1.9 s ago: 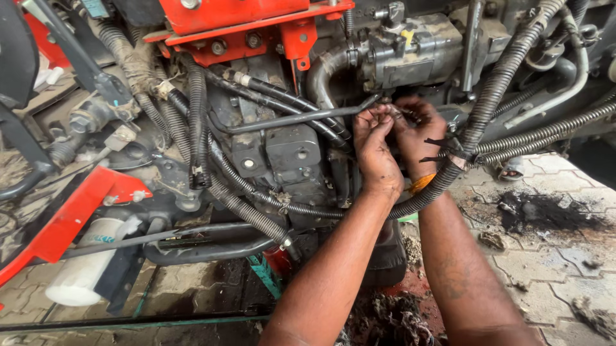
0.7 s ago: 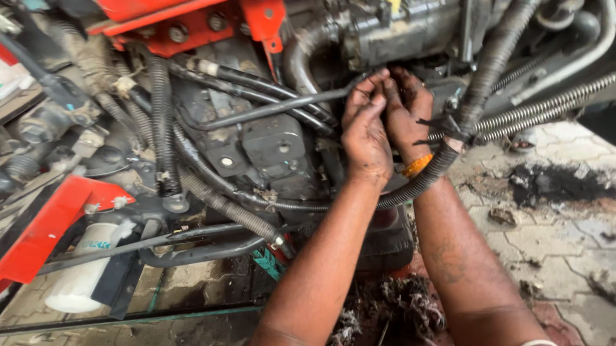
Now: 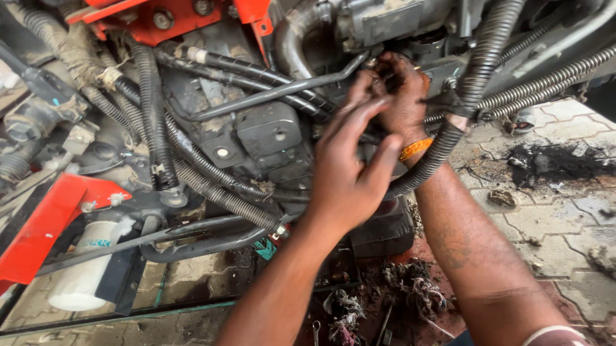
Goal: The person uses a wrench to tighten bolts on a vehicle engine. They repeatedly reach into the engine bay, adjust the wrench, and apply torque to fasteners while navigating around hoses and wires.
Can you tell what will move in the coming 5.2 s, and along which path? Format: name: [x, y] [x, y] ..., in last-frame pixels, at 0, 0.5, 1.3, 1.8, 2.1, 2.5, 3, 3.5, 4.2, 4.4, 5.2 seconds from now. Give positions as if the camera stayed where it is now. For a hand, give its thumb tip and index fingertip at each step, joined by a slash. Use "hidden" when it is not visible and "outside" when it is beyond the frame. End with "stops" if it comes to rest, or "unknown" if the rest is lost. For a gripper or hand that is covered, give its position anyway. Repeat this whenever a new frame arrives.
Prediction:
bent grey metal pipe with end fitting: [271, 94] [274, 96] [280, 98] [294, 96] [303, 93] [297, 93] [293, 92] [272, 90] [272, 86] [269, 87] [277, 87]
left hand: [395, 136]/[384, 101] [273, 136]/[229, 93] [269, 145]/[221, 103] [267, 134]/[231, 104] [262, 131]/[226, 103] [235, 132]/[199, 101] [243, 137]/[210, 108] [237, 134]/[210, 124] [215, 145]/[198, 115] [216, 149]/[188, 108] [231, 142]/[210, 103]
right hand: [367, 75]/[377, 63] [372, 71]/[379, 60] [398, 51]/[386, 50] [395, 74]/[373, 70] [383, 84]/[370, 72] [368, 87]/[359, 76] [352, 76]/[341, 73] [344, 61]/[327, 66] [353, 54]/[327, 70] [353, 53]/[326, 74] [345, 48]/[330, 78]

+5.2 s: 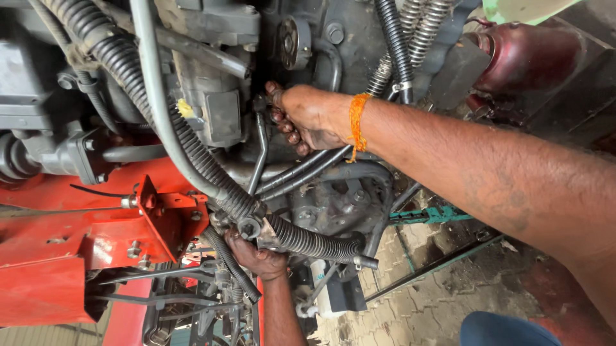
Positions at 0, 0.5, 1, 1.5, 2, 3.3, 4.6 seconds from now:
bent grey metal pipe with end fitting: [254, 183] [258, 174] [259, 169] [260, 179] stops
left hand: [258, 251]/[246, 221] [260, 245]/[238, 227] [281, 135]/[253, 119] [286, 132]/[260, 116] [288, 127]/[255, 115] [288, 131]/[263, 115] [273, 141]/[264, 138]
right hand: [266, 83]/[281, 120] [271, 82]/[282, 120] [272, 85]/[280, 113] [273, 89]/[272, 109] [274, 89]/[273, 108] [279, 100]/[275, 96] [281, 101]/[276, 96]

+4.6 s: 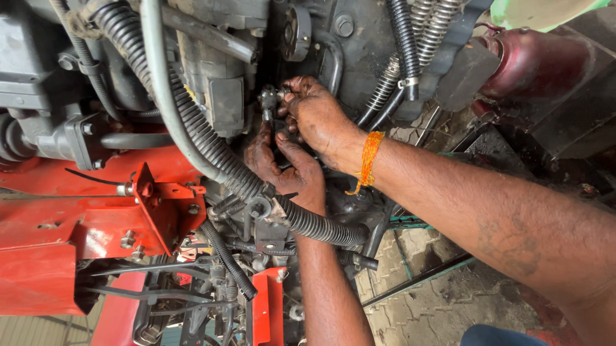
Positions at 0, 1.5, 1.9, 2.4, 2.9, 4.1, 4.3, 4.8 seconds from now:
right hand: [285, 96]/[281, 90] [275, 78]/[278, 100] [278, 61]/[280, 110] [288, 75]/[284, 104] [278, 73]/[287, 106] [275, 65]/[281, 110] [281, 64]/[282, 112] [278, 85]/[278, 101]

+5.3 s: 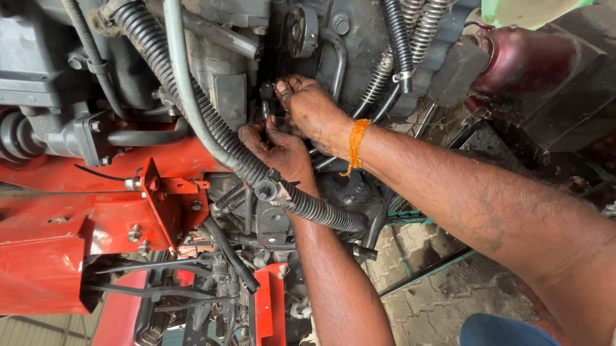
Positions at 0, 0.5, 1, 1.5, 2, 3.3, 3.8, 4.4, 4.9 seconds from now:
bent grey metal pipe with end fitting: [260, 163] [259, 162] [258, 161] [261, 162] [262, 165] [260, 192] [305, 136] [308, 136] [312, 131]
left hand: [267, 126]/[267, 130] [266, 118]/[267, 131] [265, 121]/[263, 125] [270, 124]/[255, 124] [277, 124]/[269, 125] [302, 120]/[270, 109] [303, 99]/[279, 81] [303, 115]/[278, 97] [301, 124]/[276, 107]
right hand: [278, 86]/[278, 101] [276, 67]/[277, 104] [281, 67]/[274, 100] [287, 69]/[278, 95] [283, 90]/[276, 99] [290, 62]/[276, 85] [307, 30]/[299, 45] [315, 22]/[316, 38] [326, 31]/[321, 17]

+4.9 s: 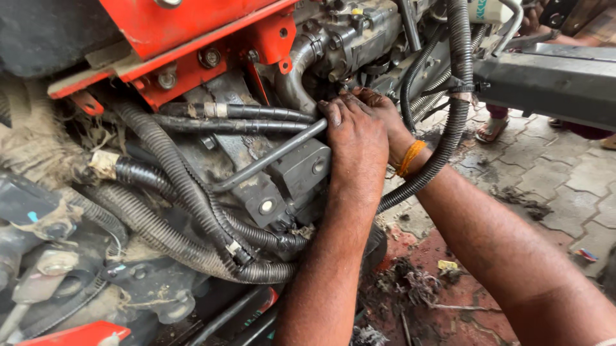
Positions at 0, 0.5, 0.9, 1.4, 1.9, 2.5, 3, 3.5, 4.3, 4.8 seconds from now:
bent grey metal pipe with end fitting: [277, 152] [278, 149] [273, 152] [268, 154] [267, 154] [258, 157] [256, 158] [254, 159] stops
left hand: [364, 118]/[345, 97] [366, 121]/[347, 101] [366, 122]/[347, 108] [364, 119]/[342, 102] [370, 125]/[344, 99] [366, 133]/[344, 113] [364, 135]/[344, 112] [364, 132]/[346, 102] [358, 133]/[345, 97] [363, 133]/[347, 78]
right hand: [352, 100]/[345, 93] [349, 100]/[342, 95] [347, 98]/[340, 93] [353, 92]/[347, 87] [344, 104]/[350, 87] [348, 97]/[348, 89] [337, 101]/[349, 95] [341, 109]/[351, 90] [342, 97]/[347, 91] [338, 103]/[347, 88]

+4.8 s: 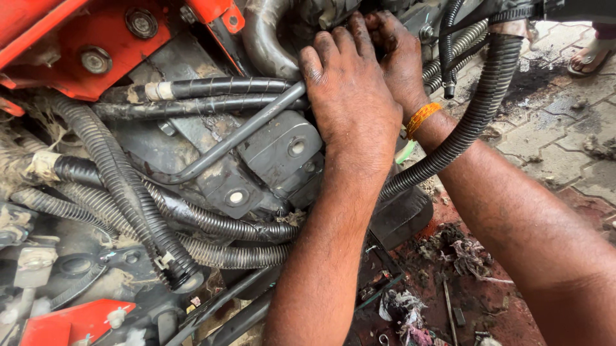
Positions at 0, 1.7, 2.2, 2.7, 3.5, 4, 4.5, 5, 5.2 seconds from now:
bent grey metal pipe with end fitting: [246, 129] [265, 116] [272, 107] [280, 97] [273, 100] [262, 102] [245, 105] [250, 104] [253, 103]
left hand: [376, 85]/[349, 11] [384, 87]/[374, 86] unknown
right hand: [350, 47]/[363, 25] [389, 36]/[389, 44] unknown

